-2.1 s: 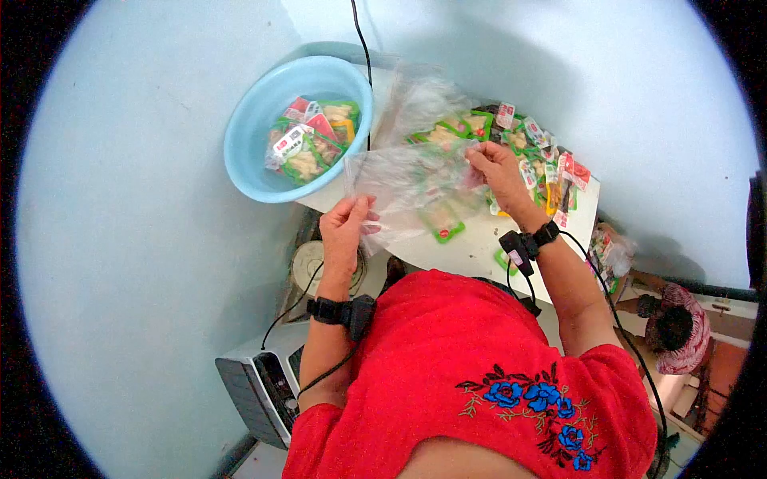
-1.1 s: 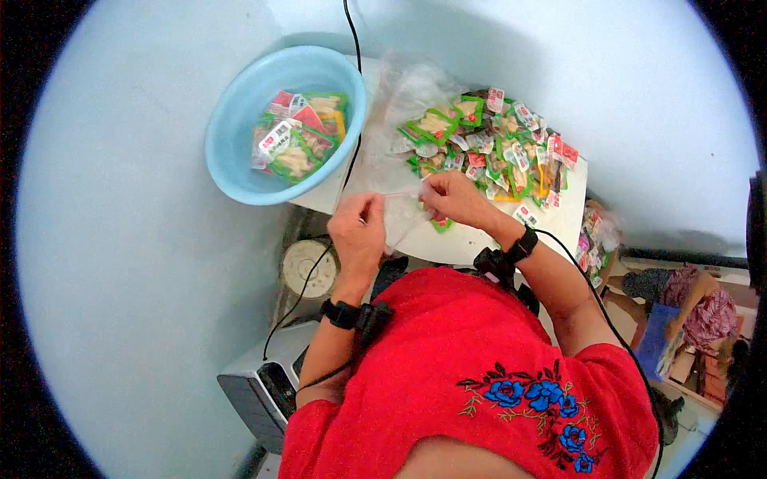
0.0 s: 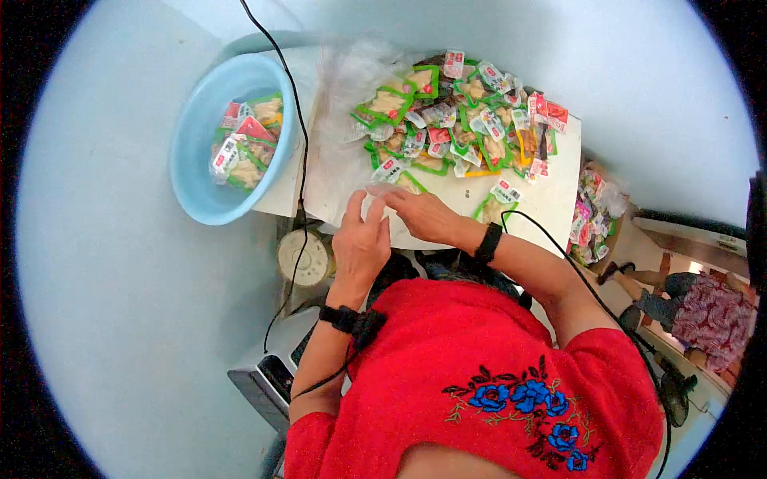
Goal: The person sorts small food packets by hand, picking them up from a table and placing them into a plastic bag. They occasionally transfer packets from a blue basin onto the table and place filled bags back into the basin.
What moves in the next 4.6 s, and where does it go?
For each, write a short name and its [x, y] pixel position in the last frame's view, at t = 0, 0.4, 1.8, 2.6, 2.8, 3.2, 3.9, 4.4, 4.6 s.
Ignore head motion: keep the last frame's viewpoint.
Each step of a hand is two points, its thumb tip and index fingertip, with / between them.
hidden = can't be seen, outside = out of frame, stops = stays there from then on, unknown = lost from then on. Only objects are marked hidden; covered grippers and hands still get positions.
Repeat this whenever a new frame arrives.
clear zip bag: [369, 206] [376, 211] [364, 208] [366, 209] [374, 209] [391, 208] [390, 211] [407, 203] [418, 197]
green packet of pale snacks: [496, 204] [496, 204] [490, 201] [418, 201] [381, 203] [380, 211] [379, 217] [401, 213] [403, 212]
left hand: [383, 218]/[379, 201] [381, 231]/[376, 211] [401, 227]/[381, 193] [403, 230]/[380, 188] [408, 230]/[393, 187] [415, 229]/[416, 191] [414, 235]/[413, 193] [419, 228]/[424, 190] [427, 227]/[433, 192]
right hand: [405, 214]/[373, 190] [407, 222]/[388, 205] [496, 195]/[501, 192] [428, 198]/[412, 185] [410, 204]/[396, 192] [395, 203]/[381, 204] [397, 211]/[394, 210] [438, 196]/[436, 197] [467, 155]/[466, 154]

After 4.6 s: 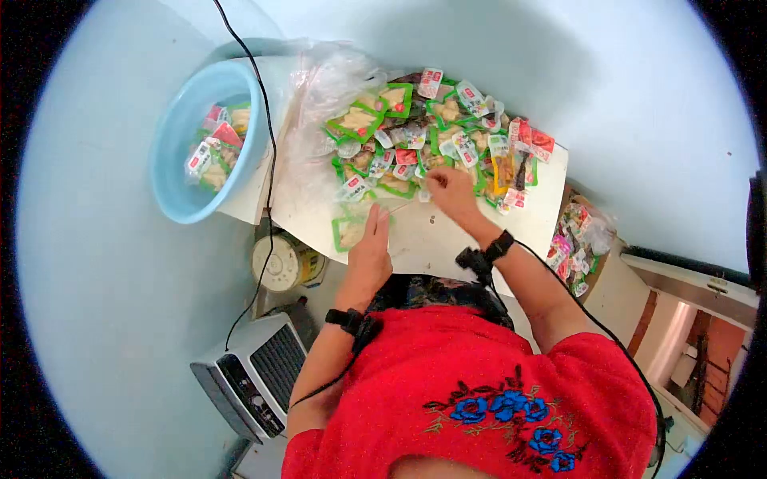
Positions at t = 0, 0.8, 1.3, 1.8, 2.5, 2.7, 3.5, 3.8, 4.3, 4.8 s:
clear zip bag: [370, 219] [340, 213] [339, 214] [338, 215] [342, 216] [340, 217] [345, 218] [345, 219] stops
green packet of pale snacks: [354, 234] [333, 212] [333, 214] [331, 214] [335, 215] [334, 216] [329, 217] [319, 216] [318, 217] hidden
green packet of brownish snacks: [436, 159] [412, 179] [409, 189] [421, 220] [422, 217] [418, 216] [356, 219] [342, 219] [345, 222] [326, 227]
left hand: [376, 251]/[386, 216] [354, 250]/[361, 214] [366, 250]/[372, 214] [368, 250]/[377, 211] [374, 251]/[385, 208] [372, 250]/[381, 204] [379, 252]/[388, 206] [379, 249]/[387, 207] stops
right hand: [428, 180]/[428, 178] [412, 205]/[407, 197] [423, 179]/[410, 151] [447, 215]/[439, 215] [438, 220]/[434, 213] [443, 216]/[438, 209] [378, 214]/[368, 214] [365, 223]/[359, 209] [361, 222]/[355, 213] [367, 230]/[362, 217]

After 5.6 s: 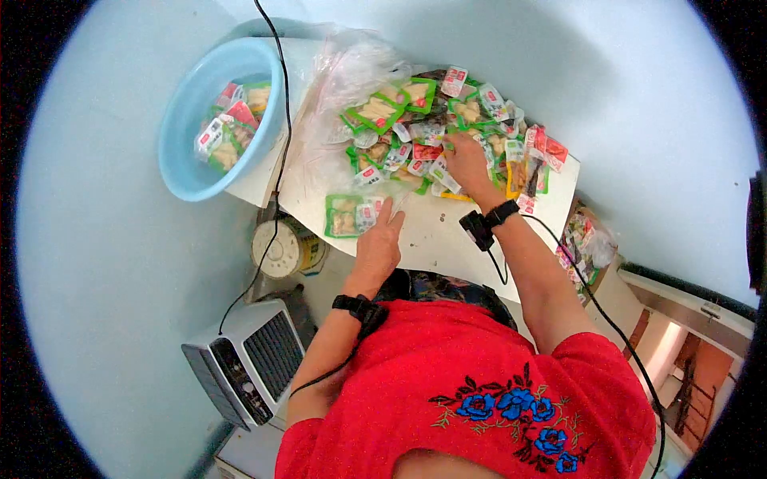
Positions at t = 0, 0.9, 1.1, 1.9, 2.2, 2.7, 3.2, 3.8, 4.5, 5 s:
green packet of brownish snacks: [352, 216] [349, 217] [350, 218] [347, 217] [346, 217] [344, 217] [345, 216] [337, 227] [335, 226] [343, 223]
clear packet of dark meat: [425, 131] [417, 131] [417, 133] [449, 196] [438, 225] [413, 209] [420, 217] [356, 216] stops
left hand: [388, 240]/[400, 214] [388, 241]/[397, 212] [388, 239]/[396, 210] [387, 239]/[396, 201] [388, 240]/[396, 196] [382, 237]/[385, 194] [385, 231]/[387, 193] stops
right hand: [448, 150]/[446, 139] [438, 135]/[431, 120] [443, 137]/[432, 119] [466, 202]/[464, 196] [450, 224]/[445, 217] [419, 204]/[415, 202] [432, 211]/[428, 208] [376, 217]/[369, 212] [370, 218]/[370, 212] [393, 231]/[396, 228]

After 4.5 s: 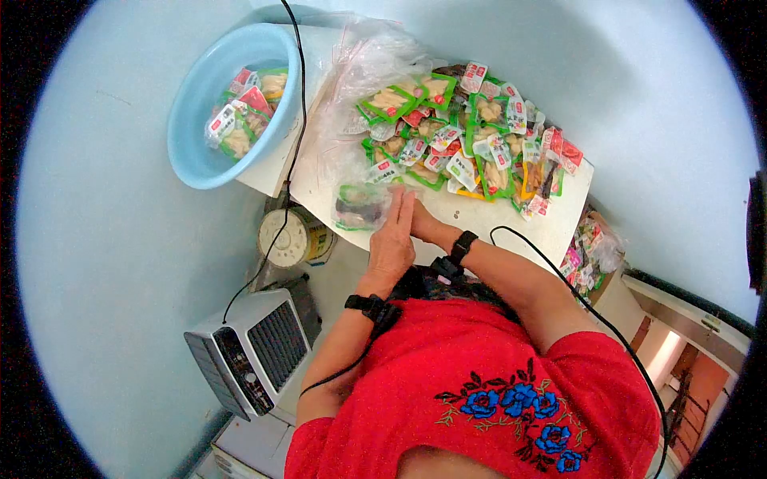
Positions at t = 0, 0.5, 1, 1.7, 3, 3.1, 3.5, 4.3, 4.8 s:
green packet of brownish snacks: [350, 219] [358, 217] [364, 217] [366, 215] [351, 218] stops
red snack packet: [552, 144] [552, 144] [564, 149] [553, 143] [418, 216] [392, 207] [368, 199] [373, 189] [377, 190]
left hand: [400, 235]/[408, 193] [400, 234]/[409, 192] [400, 235]/[414, 197] [401, 234]/[415, 197] [406, 236]/[418, 194] [406, 238]/[417, 195] [404, 235]/[415, 192] [396, 251]/[395, 209] [401, 232]/[405, 206]
right hand: [384, 212]/[385, 206] [408, 227]/[411, 224] [542, 129]/[541, 126] [552, 145]/[559, 130] [436, 212]/[438, 223] [425, 210]/[424, 220] [400, 191]/[392, 202] [416, 193]/[412, 191] [427, 190]/[429, 182]

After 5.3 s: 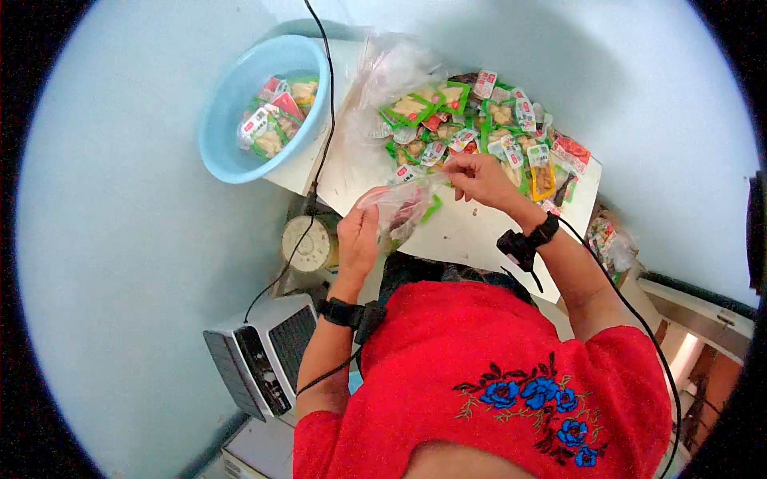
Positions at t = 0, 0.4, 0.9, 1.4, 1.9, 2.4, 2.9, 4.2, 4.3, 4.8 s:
clear zip bag: [401, 208] [404, 206] [384, 209] [390, 203] [394, 204] [395, 200] [397, 203] [381, 201] stops
left hand: [375, 205]/[384, 193] [366, 199]/[388, 196] [344, 200]/[345, 195] [382, 213]/[382, 185] [390, 208]/[390, 184] [384, 209]/[381, 182] [396, 199]/[387, 193] [349, 192]/[349, 193] [344, 193]/[349, 191] [345, 197]/[341, 193]
right hand: [452, 179]/[443, 174] [458, 191]/[461, 185] [420, 186]/[424, 185] [413, 184]/[420, 185] [418, 188]/[422, 188] [423, 187]/[424, 186] [422, 189]/[425, 188] [413, 193]/[415, 193] [411, 193]/[413, 194] [415, 193]/[420, 192]

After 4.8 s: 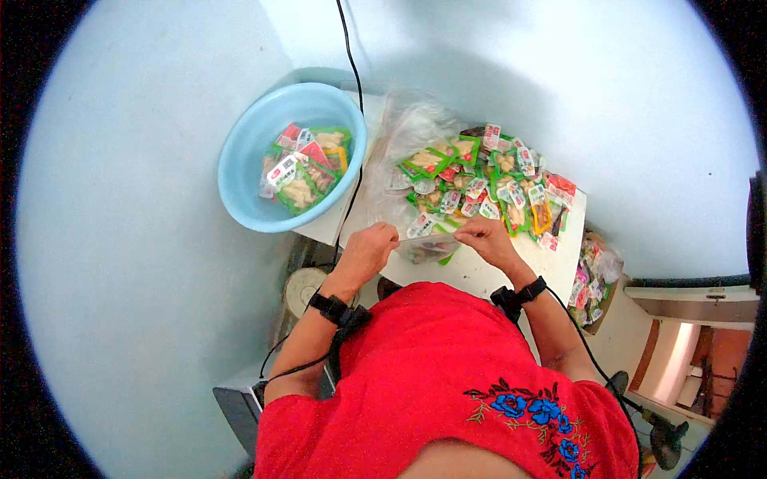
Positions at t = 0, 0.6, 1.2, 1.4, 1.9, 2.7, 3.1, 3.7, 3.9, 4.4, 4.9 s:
clear zip bag: [427, 247] [429, 247] [475, 246] [471, 238] [435, 260] [423, 227] [303, 135] [286, 137] [298, 137] [304, 134] [304, 134]
green packet of pale snacks: hidden hidden hidden hidden hidden [428, 230] [307, 128] [286, 136] [299, 135] [306, 131] [306, 131]
red snack packet: hidden hidden hidden [468, 240] [442, 254] [444, 201] hidden hidden hidden hidden hidden
left hand: [396, 244]/[392, 241] [422, 248]/[420, 230] [449, 241]/[453, 235] [449, 225]/[451, 218] [435, 241]/[440, 237] [407, 211]/[414, 196] [291, 143]/[297, 130] [268, 138]/[268, 140] [290, 147]/[266, 139] [358, 199]/[362, 195] [377, 278]/[377, 272]
right hand: [458, 238]/[460, 236] [446, 240]/[447, 239] [455, 264]/[461, 220] [454, 256]/[453, 235] [464, 270]/[455, 254] [455, 205]/[449, 197] [489, 214]/[482, 212] [526, 269]/[523, 268] [537, 263]/[534, 263] [476, 207]/[476, 201] [418, 218]/[416, 216]

